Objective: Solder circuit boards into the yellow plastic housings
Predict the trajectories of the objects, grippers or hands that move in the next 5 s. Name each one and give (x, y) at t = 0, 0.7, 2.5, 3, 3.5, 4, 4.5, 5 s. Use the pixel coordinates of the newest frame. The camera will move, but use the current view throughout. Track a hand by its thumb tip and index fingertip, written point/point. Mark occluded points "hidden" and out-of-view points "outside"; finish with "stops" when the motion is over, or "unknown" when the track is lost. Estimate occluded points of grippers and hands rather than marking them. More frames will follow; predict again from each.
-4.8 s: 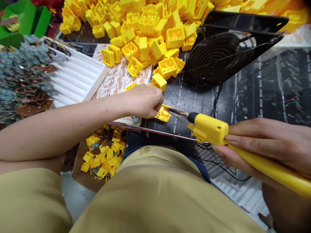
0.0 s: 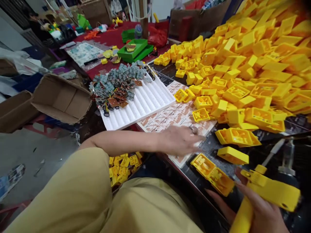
yellow soldering gun: (262, 191) (225, 166) hidden outside outside outside outside outside
yellow plastic housing: (221, 182) (211, 174) (240, 196) stops
yellow plastic housing: (203, 164) (203, 164) (203, 164) (201, 168) (202, 168) (206, 171) (212, 173) (213, 173)
left hand: (198, 147)/(198, 136) (154, 47)/(156, 61) (202, 161)/(202, 161) (201, 164)/(200, 164) (205, 159)/(203, 158) (204, 158)/(204, 159) (210, 161)/(208, 160) (200, 163)/(201, 165)
right hand: (214, 187)/(229, 174) (204, 169)/(206, 162) unknown

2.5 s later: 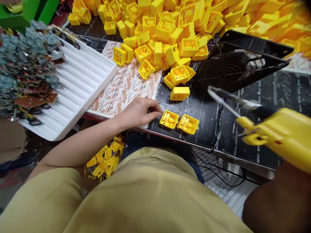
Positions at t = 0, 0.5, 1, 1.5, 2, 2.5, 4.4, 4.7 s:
yellow soldering gun: hidden (220, 144) (209, 137) (211, 138) (210, 141) (209, 144) hidden (190, 110)
yellow plastic housing: (188, 124) (188, 124) (188, 124) (188, 124) (188, 124) (188, 124) hidden (174, 120)
yellow plastic housing: (169, 119) (167, 120) (166, 120) (168, 121) (169, 119) (170, 119) (154, 110) (154, 110)
left hand: (159, 114)/(160, 115) (159, 118)/(160, 118) (161, 112)/(161, 112) (160, 111)/(162, 112) (164, 111)/(164, 110) (159, 117)/(160, 118) (71, 69)/(70, 59) (38, 30)/(35, 21)

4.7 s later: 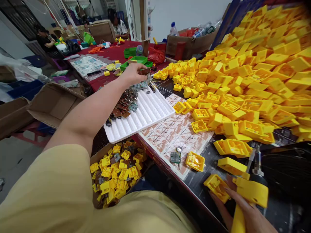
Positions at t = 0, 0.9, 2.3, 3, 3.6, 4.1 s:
yellow soldering gun: (249, 193) (286, 213) outside outside outside outside
yellow plastic housing: (217, 188) (227, 196) (218, 193) (222, 194) stops
yellow plastic housing: (195, 161) (195, 161) hidden hidden (199, 159) (204, 159)
small green circuit board with wires: (144, 71) hidden hidden hidden (201, 178) (201, 178)
left hand: (149, 82)/(149, 78) (203, 165)/(214, 169) (221, 181)/(216, 182) (220, 181)/(216, 182) (199, 168)/(197, 164) (208, 171)/(200, 170)
right hand: (218, 195)/(226, 179) (227, 209)/(248, 200) outside outside unknown

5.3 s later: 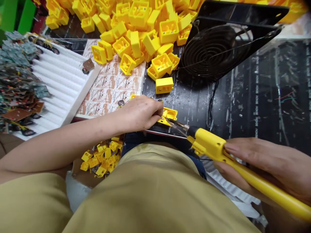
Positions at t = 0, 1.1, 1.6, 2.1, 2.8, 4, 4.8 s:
yellow soldering gun: (210, 145) (215, 143) hidden hidden (196, 88) (167, 106) (182, 97)
yellow plastic housing: (168, 116) (168, 116) (168, 116) (146, 96) hidden hidden hidden
yellow plastic housing: (164, 85) (164, 85) (164, 85) (164, 85) (175, 113) (157, 118) (175, 117)
yellow plastic housing: (162, 64) (162, 64) (162, 64) (162, 64) (162, 64) (137, 97) (141, 117)
small green and brown circuit board: (88, 65) (88, 65) (88, 65) (88, 65) (88, 65) (88, 65) (71, 57)
left hand: (156, 115)/(158, 117) (158, 113)/(158, 118) (155, 105)/(157, 107) (150, 117)/(153, 93) (126, 104)/(128, 89) (133, 101)/(147, 89) (64, 43)/(71, 56)
right hand: (215, 161)/(220, 143) (219, 163)/(226, 157) unknown

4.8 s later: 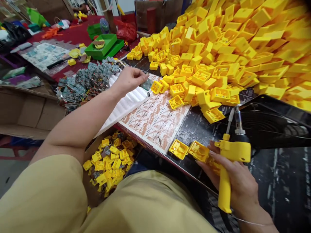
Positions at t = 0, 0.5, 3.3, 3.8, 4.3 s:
yellow soldering gun: (232, 153) (196, 141) (236, 191) (234, 182) (235, 181)
yellow plastic housing: (214, 165) (224, 164) stops
small green and brown circuit board: (147, 84) (150, 135) hidden hidden hidden
left hand: (149, 77)/(146, 83) (151, 128)/(150, 129) (173, 145)/(171, 147) (177, 138)/(178, 139) (179, 137)/(178, 138)
right hand: (200, 159)/(211, 148) (182, 156)/(181, 149) (236, 212)/(245, 208) (234, 194)/(248, 179) (235, 197)/(254, 183)

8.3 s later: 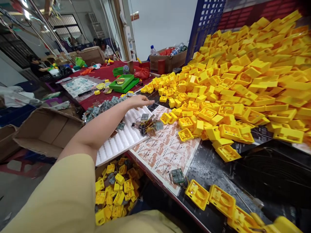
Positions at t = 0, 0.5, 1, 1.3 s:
small green and brown circuit board: hidden (151, 101) (212, 192) outside
left hand: (154, 102)/(149, 106) (151, 100)/(149, 101) (212, 184)/(200, 186) (237, 223)/(232, 219)

